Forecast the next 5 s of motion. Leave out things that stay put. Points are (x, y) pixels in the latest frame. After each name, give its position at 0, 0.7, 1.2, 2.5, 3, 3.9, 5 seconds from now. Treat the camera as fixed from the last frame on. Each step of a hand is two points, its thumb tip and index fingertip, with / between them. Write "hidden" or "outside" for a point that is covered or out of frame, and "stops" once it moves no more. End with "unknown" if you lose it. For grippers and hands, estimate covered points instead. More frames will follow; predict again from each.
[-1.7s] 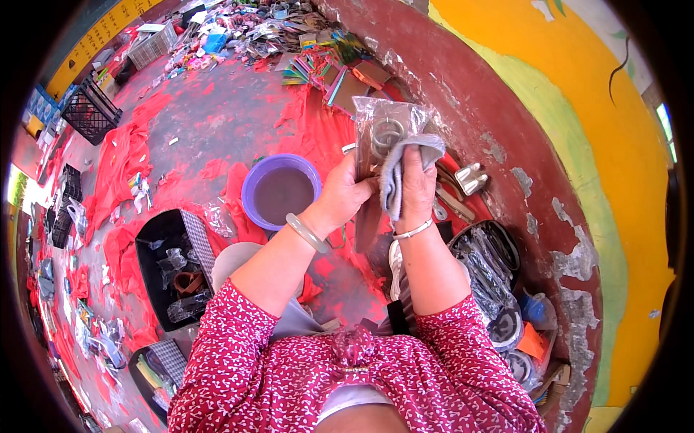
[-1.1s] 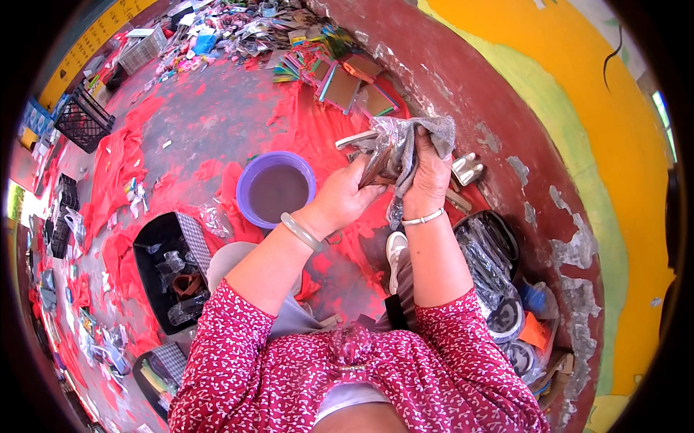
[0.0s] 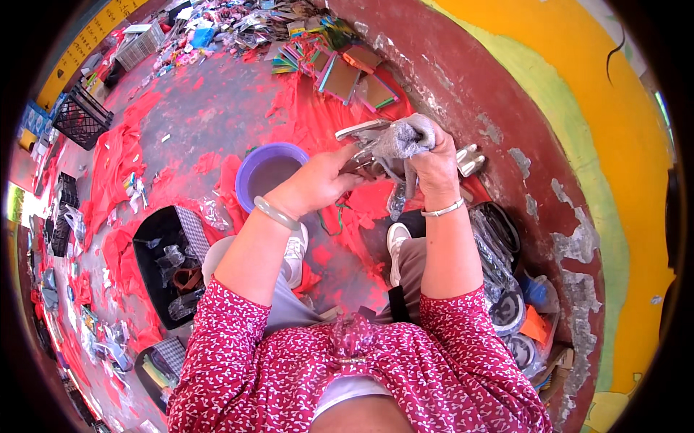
plastic-wrapped brown belt: (369, 162) (377, 157) (358, 159) (314, 129) (325, 127) (278, 115) (311, 113)
gray cleaning cloth: (403, 141) (427, 140) (407, 138) (320, 166) (348, 142) (342, 164) (321, 161)
left hand: (359, 178)/(371, 159) (362, 181)/(371, 167) (363, 168)/(373, 142) (306, 120)/(319, 119) (316, 123)/(326, 115) (247, 104)/(259, 94) (296, 113)/(325, 107)
right hand: (404, 152)/(399, 126) (444, 119)/(427, 117) (410, 122)/(411, 109) (331, 183)/(318, 147) (331, 148)/(344, 134) (331, 178)/(332, 167) (324, 175)/(339, 127)

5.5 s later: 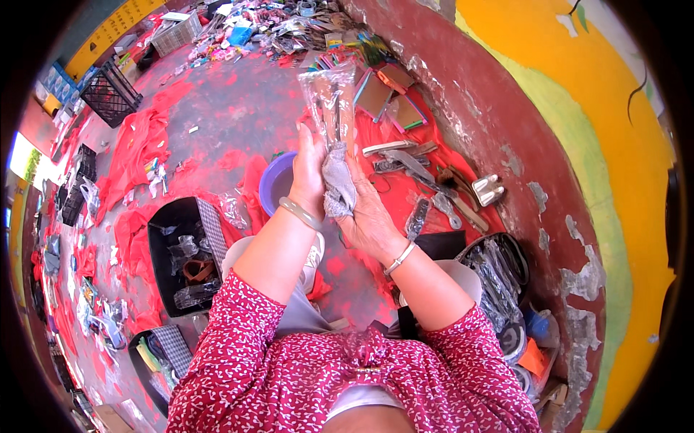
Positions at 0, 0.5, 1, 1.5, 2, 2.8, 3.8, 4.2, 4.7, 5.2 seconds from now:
plastic-wrapped brown belt: (336, 132) (344, 132) (343, 128) (369, 155) (377, 151) (395, 160) (393, 181) (393, 197) (382, 198) (378, 205)
gray cleaning cloth: (338, 182) (343, 184) (337, 187) (458, 154) (413, 159) (414, 174) (445, 168) (432, 177) (427, 184) (411, 159)
left hand: (305, 128)/(353, 127) (313, 128)/(363, 128) (308, 128)/(359, 124) (372, 151)/(378, 140) (380, 162)/(381, 138) (396, 185)/(402, 160) (390, 203)/(402, 177) (412, 194)/(416, 164) (408, 180)/(416, 159) (395, 170)/(399, 144)
right hand: (334, 194)/(351, 152) (339, 192)/(356, 151) (343, 190)/(353, 150) (487, 141)/(470, 128) (441, 154)/(419, 132) (423, 147)/(423, 136) (448, 148)/(456, 131) (440, 151)/(440, 142) (448, 147)/(442, 142) (402, 169)/(406, 146)

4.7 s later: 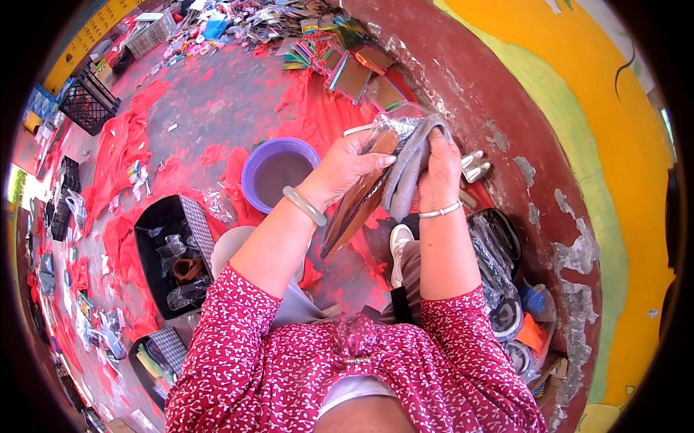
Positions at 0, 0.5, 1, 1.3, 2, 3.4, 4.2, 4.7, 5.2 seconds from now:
plastic-wrapped brown belt: (367, 179) (362, 186) (369, 158) (356, 155) (379, 163) (356, 196) (360, 193) (356, 167) (362, 188)
gray cleaning cloth: (412, 162) (394, 136) (393, 165) (442, 138) (403, 170) (402, 154) (417, 157) (432, 154) (407, 149)
left hand: (391, 159)/(399, 136) (378, 149)/(381, 123) (372, 170)/(391, 146) (358, 144)/(363, 107) (379, 181)/(398, 143) (388, 180)/(404, 164) (386, 179)/(397, 165) (358, 148)/(368, 134) (388, 164)/(399, 149)
right hand: (431, 123)/(426, 119) (385, 148)/(388, 124) (406, 127)/(397, 127) (466, 120)/(455, 110) (411, 125)/(393, 137) (399, 135)/(402, 134) (434, 120)/(421, 124) (458, 136)/(425, 120) (408, 133)/(409, 122)

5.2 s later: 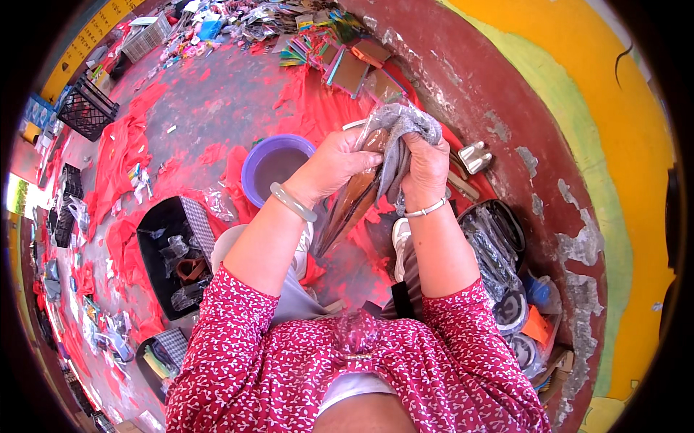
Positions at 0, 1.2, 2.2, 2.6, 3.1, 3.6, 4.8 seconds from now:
plastic-wrapped brown belt: (358, 182) (353, 187) (352, 154) (376, 162) (364, 127) (290, 109) (242, 96)
gray cleaning cloth: (403, 141) (392, 133) (457, 131) (399, 152) (372, 162) (358, 181) (376, 162)
left hand: (383, 157)/(394, 142) (380, 174)/(391, 154) (355, 132)/(359, 116) (387, 128)/(401, 122) (357, 98)/(368, 87) (255, 81)/(262, 70) (258, 87)/(261, 77)
right hand: (403, 125)/(404, 113) (387, 144)/(385, 127) (487, 110)/(468, 102) (405, 116)/(390, 110) (369, 142)/(362, 136) (352, 192)/(337, 176) (372, 149)/(364, 145)

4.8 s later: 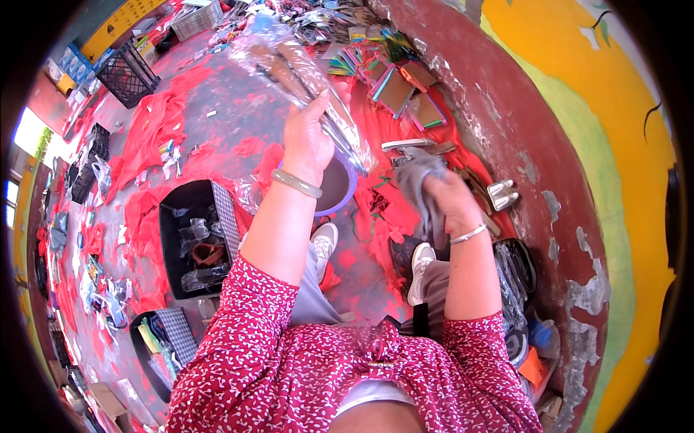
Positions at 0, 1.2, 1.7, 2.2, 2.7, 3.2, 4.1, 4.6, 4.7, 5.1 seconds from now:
plastic-wrapped brown belt: (307, 97) (421, 173) (412, 148) (388, 130) (379, 130) (428, 184) (369, 129) (395, 152) (406, 155) (433, 189)
gray cleaning cloth: (421, 186) (436, 143) (412, 153) (379, 170) (377, 174) (452, 150) (428, 168) (383, 178) (399, 168) (462, 151)
left hand: (325, 92)/(328, 83) (422, 168)/(443, 165) (404, 146)/(427, 146) (368, 120)/(399, 119) (347, 112)/(390, 113) (422, 160)/(452, 161) (355, 112)/(372, 103) (380, 137)/(400, 132) (392, 141)/(411, 137) (439, 177)/(450, 155)
right hand: (421, 173)/(412, 168) (436, 152)/(457, 120) (413, 159)/(433, 125) (382, 181)/(395, 142) (378, 185)/(389, 146) (452, 147)/(468, 121) (460, 155)/(437, 140) (380, 189)/(391, 144) (396, 175)/(410, 135) (468, 140)/(481, 121)

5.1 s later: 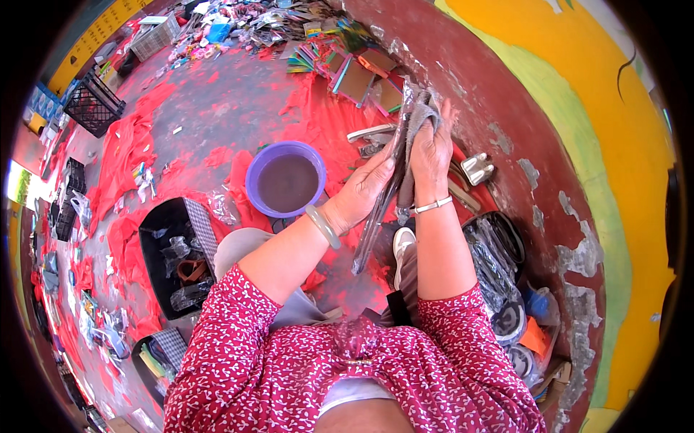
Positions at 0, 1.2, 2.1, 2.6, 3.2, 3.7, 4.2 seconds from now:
plastic-wrapped brown belt: (390, 173) (360, 154) (290, 112) (275, 115) (303, 98) (291, 96) (268, 102)
gray cleaning cloth: (419, 130) (377, 105) (317, 170) (363, 177) (358, 168) (374, 161) (404, 144)
left hand: (394, 160)/(404, 135) (355, 127)/(365, 105) (269, 105)/(282, 89) (249, 107)/(244, 91) (280, 105)/(288, 101) (335, 111)/(341, 100) (291, 102)/(296, 94)
right hand: (423, 118)/(435, 96) (376, 123)/(382, 94) (326, 182)/(324, 147) (382, 143)/(363, 132) (364, 153)/(365, 133) (383, 143)/(383, 126) (438, 119)/(410, 108)

